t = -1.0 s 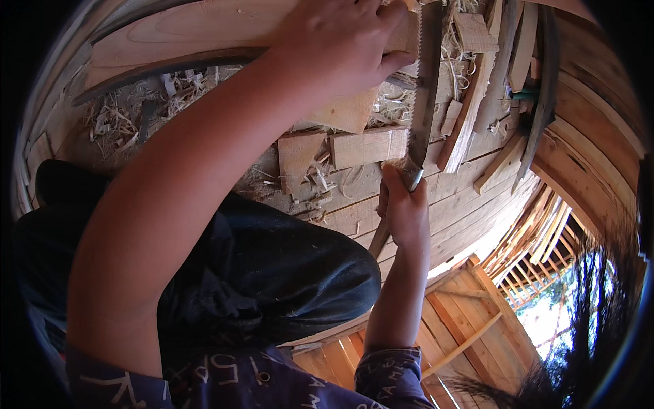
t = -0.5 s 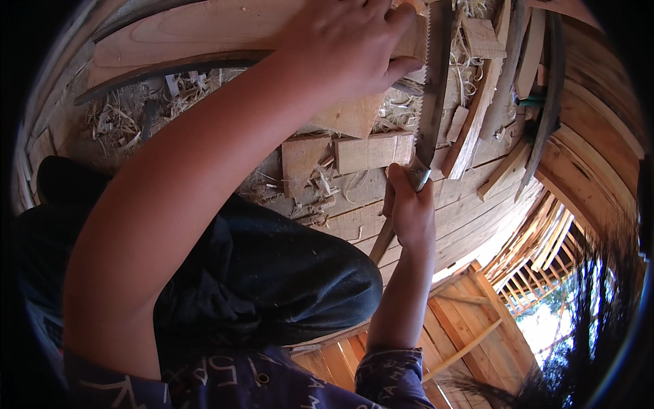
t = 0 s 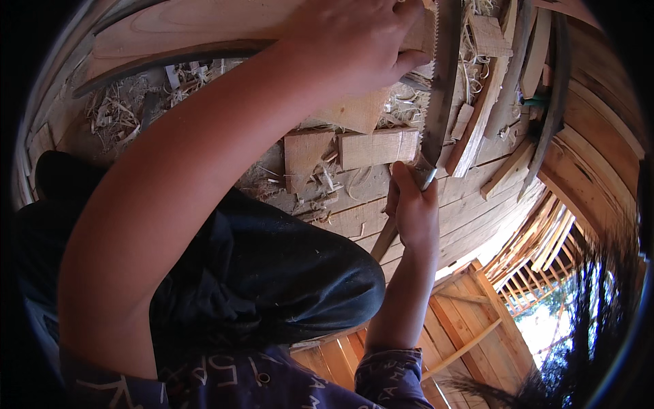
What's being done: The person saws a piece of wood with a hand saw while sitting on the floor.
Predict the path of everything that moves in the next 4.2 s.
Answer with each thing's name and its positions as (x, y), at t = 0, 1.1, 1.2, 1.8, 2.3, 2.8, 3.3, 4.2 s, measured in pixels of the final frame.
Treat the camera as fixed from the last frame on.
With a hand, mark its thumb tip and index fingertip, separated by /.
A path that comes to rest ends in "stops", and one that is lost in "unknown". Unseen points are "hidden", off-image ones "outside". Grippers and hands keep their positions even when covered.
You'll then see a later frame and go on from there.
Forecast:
hand saw with wooden handle: (431, 147) (444, 98) (446, 97) (433, 148) (431, 148) (433, 146) (442, 127) (444, 117)
left hand: (424, 57)/outside (427, 52)/outside (428, 56)/outside (421, 52)/outside (429, 63)/(411, 3) (423, 57)/(406, 0) (425, 62)/(410, 6) (423, 71)/(415, 11)
right hand: (398, 162)/(393, 185) (410, 119)/(410, 142) (411, 119)/(411, 142) (397, 162)/(394, 184) (398, 163)/(393, 187) (397, 159)/(394, 185) (408, 147)/(402, 174) (411, 130)/(404, 159)

